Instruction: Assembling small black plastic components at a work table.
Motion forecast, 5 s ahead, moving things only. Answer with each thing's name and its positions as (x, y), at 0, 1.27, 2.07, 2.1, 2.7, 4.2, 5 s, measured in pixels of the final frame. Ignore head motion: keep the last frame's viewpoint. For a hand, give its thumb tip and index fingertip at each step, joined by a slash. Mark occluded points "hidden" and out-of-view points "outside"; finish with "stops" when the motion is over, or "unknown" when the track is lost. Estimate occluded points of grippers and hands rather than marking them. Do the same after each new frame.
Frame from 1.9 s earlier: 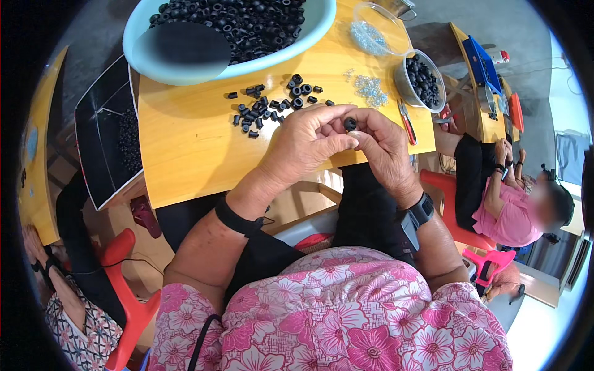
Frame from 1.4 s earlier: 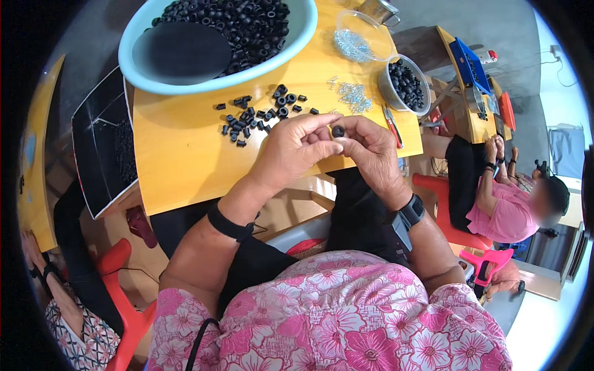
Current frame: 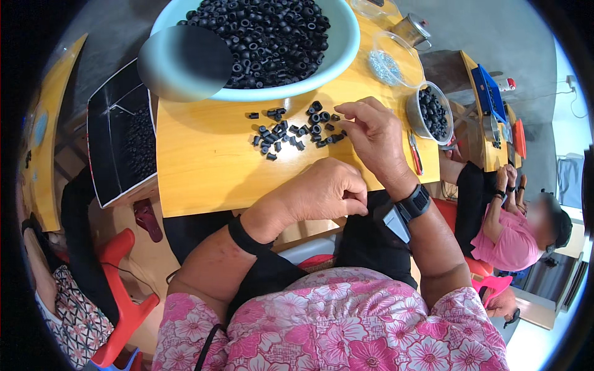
round black plastic cap: (324, 117) (355, 140) (357, 161) (356, 161) (355, 161) (353, 154) (356, 155)
tiny metal spring: hidden hidden (362, 134) (362, 134) (365, 138) (357, 150) hidden
left hand: (359, 209)/(357, 204) (355, 151)/(351, 134) (353, 167)/(351, 159) (353, 167)/(351, 160) (353, 168)/(350, 160) (353, 158)/(350, 150) (355, 157)/(352, 143)
right hand: (346, 125)/(341, 109) (358, 147)/(353, 137) (371, 154)/(373, 148) (373, 150)/(375, 143) (372, 143)/(372, 139) (366, 157)/(365, 153) (357, 166)/(360, 151)

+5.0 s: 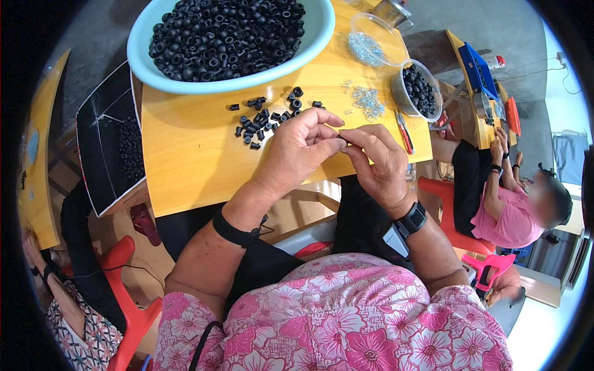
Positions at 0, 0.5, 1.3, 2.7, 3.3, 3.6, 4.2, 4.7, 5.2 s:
small black plastic plunger: (329, 115) (329, 115) (347, 114) (346, 139) (346, 141) (347, 143) (350, 149) (350, 147) hidden
left hand: (340, 140)/(337, 126) (342, 148)/(335, 147) (339, 150)/(335, 146) (340, 149)/(332, 144) (341, 148)/(336, 144) (338, 150)/(336, 145) (337, 153)/(340, 145) (339, 154)/(344, 137) (351, 158)/(348, 128)
right hand: (344, 149)/(344, 133) (351, 138)/(347, 125) (352, 122)/(345, 100) (351, 140)/(339, 131) (352, 139)/(339, 137) (352, 138)/(340, 137) (357, 145)/(343, 144) (352, 148)/(338, 145) (347, 150)/(340, 132)

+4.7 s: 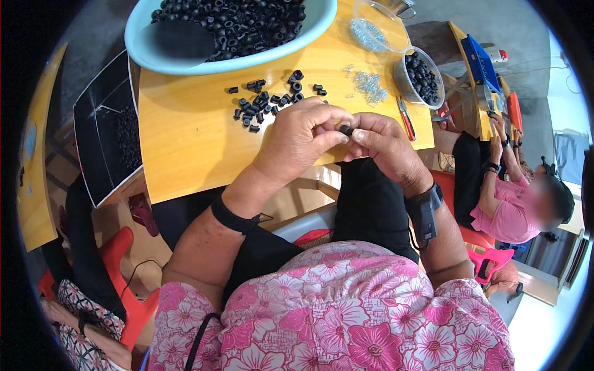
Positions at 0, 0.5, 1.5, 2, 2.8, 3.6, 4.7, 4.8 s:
left hand: (339, 139)/(344, 122) (351, 143)/(349, 113) (347, 139)/(347, 114) (340, 139)/(346, 129) (345, 139)/(345, 112) (350, 140)/(349, 113) (345, 157)/(354, 145) (345, 158)/(353, 148)
right hand: (353, 134)/(339, 131) (348, 136)/(341, 117) (347, 133)/(342, 116) (364, 125)/(346, 134) (350, 135)/(340, 130) (349, 135)/(342, 120) (418, 87)/(420, 78) (407, 88)/(409, 79)

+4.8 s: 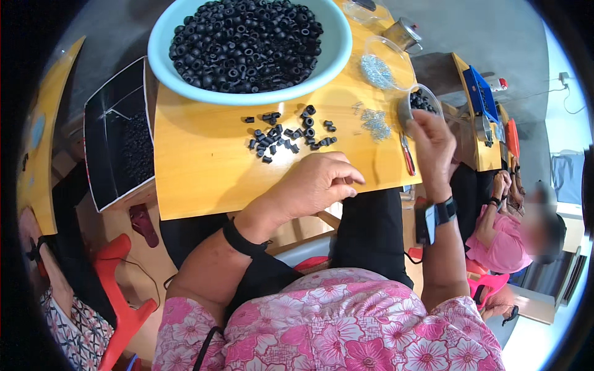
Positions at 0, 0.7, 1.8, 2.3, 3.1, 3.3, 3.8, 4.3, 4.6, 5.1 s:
round black plastic cap: (310, 109) (314, 111) (352, 167) (351, 162) (347, 150) (345, 149) (345, 148) (351, 163) (354, 171) (350, 162)
small black plastic plunger: (331, 129) (331, 129) (331, 129) (331, 129) (331, 129) (331, 129) (331, 129) (331, 129) (331, 129) (344, 130)
tiny metal spring: hidden hidden (356, 133) (358, 133) (355, 141) (350, 145) hidden hidden hidden hidden
left hand: (350, 191)/(358, 182) (351, 199)/(352, 194) (349, 173)/(351, 171) (348, 167)/(350, 166) (345, 154)/(346, 153) (345, 152)/(345, 153) (343, 151)/(344, 150) (349, 166)/(349, 166) (352, 178)/(352, 173) (350, 168)/(349, 166)
right hand: (411, 124)/(413, 115) (324, 118)/(312, 102) (372, 150)/(368, 140) (364, 136)/(362, 135) (364, 146)/(361, 142) (361, 150)/(357, 146) (361, 156)/(357, 141) (357, 144)/(353, 133) (342, 134)/(335, 127) (347, 134)/(342, 127)

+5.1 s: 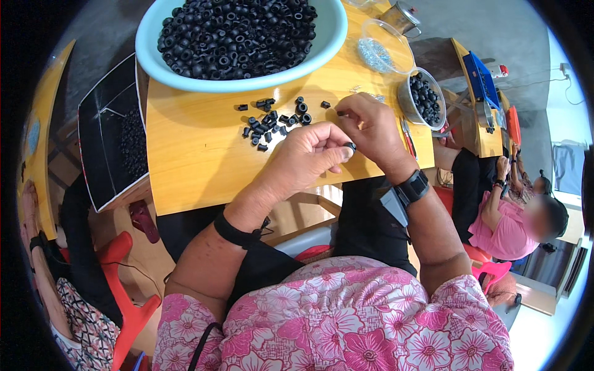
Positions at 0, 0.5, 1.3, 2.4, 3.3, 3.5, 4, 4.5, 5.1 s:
round black plastic cap: (349, 147) (343, 131) (344, 134) (345, 138) (351, 138) (351, 138) (350, 140) (347, 142) (354, 143)
small black plastic plunger: (342, 114) (355, 127) (353, 129) (352, 137) hidden hidden hidden hidden (361, 146)
left hand: (349, 153)/(348, 151) (340, 136)/(343, 131) (344, 138)/(345, 138) (342, 142)/(343, 140) (348, 153)/(353, 129) (355, 158)/(355, 128) (359, 161)/(355, 127) (359, 164)/(356, 132) (346, 151)/(351, 133)
right hand: (345, 119)/(340, 111) (359, 131)/(352, 120) (357, 133)/(352, 123) (359, 134)/(351, 133) (357, 143)/(344, 136) (353, 151)/(347, 133) (352, 154)/(349, 135) (352, 154)/(349, 137) (363, 140)/(349, 142)

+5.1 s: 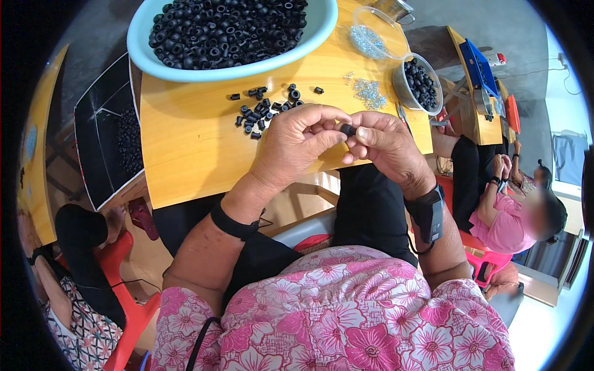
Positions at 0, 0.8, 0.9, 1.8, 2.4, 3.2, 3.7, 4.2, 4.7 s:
round black plastic cap: (347, 130) (346, 134) (345, 132) (344, 131) (346, 144) (345, 138) stops
left hand: (340, 138)/(344, 120) (340, 142)/(346, 122) (345, 144)/(346, 115) (350, 146)/(350, 116) (337, 147)/(343, 138) (337, 139)/(343, 132) stops
right hand: (357, 126)/(342, 129) (353, 136)/(342, 136) (348, 138)/(341, 134) (346, 138)/(342, 132) (362, 139)/(343, 143) (355, 134)/(350, 128) (351, 131)/(346, 125) (353, 129)/(348, 126) (357, 126)/(341, 131)

